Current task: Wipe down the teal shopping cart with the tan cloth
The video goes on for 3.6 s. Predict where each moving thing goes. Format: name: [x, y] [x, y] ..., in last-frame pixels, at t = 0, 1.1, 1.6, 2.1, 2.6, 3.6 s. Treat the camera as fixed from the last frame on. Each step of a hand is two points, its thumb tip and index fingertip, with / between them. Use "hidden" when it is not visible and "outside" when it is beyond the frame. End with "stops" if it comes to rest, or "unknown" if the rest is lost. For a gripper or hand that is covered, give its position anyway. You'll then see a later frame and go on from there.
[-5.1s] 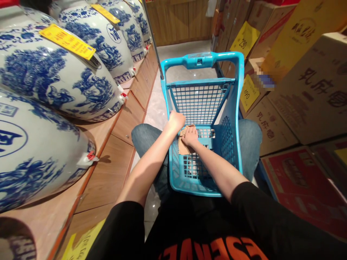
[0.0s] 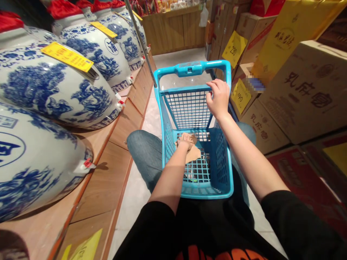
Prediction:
tan cloth: [191, 149] [196, 144] [197, 143] [197, 139] [203, 141] [192, 148]
left hand: [192, 143]/[189, 136] [199, 141]/[199, 135] [197, 138]/[200, 133] [196, 140]/[200, 135] [200, 147]/[204, 143] [201, 150]/[200, 145]
right hand: [209, 95]/[203, 84] [219, 100]/[215, 88] [221, 104]/[213, 92] [221, 104]/[213, 94] [222, 104]/[212, 95] [203, 112]/[193, 98]

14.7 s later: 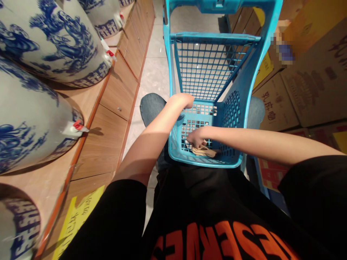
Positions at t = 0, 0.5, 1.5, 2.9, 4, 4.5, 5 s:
tan cloth: [203, 150] [206, 153] [188, 146] [202, 152] [186, 151] stops
right hand: [197, 149]/[195, 149] [205, 154]/[203, 153] [193, 145]/[190, 145] [202, 153]/[201, 151] [181, 152]/[177, 154] [181, 149]/[177, 151] [184, 152]/[179, 153]

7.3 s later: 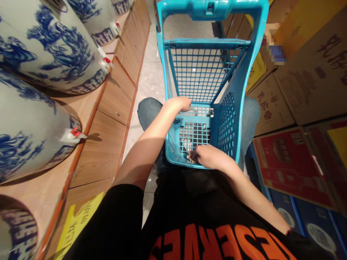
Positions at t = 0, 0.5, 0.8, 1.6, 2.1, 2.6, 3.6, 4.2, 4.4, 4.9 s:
tan cloth: [192, 155] [188, 155] [187, 154] [198, 155] [200, 157] [201, 156] [189, 155] [189, 154] [189, 154] [202, 154]
left hand: [187, 110]/[188, 110] [187, 111]/[189, 109] [187, 111]/[188, 109] [188, 112]/[188, 111] [198, 117]/[197, 117] [194, 117]/[195, 119] stops
right hand: [197, 158]/[192, 162] [195, 157]/[182, 163] [195, 157]/[180, 161] [198, 158]/[194, 160] [202, 160]/[196, 162] [204, 158]/[198, 160] [198, 158]/[188, 162] unknown

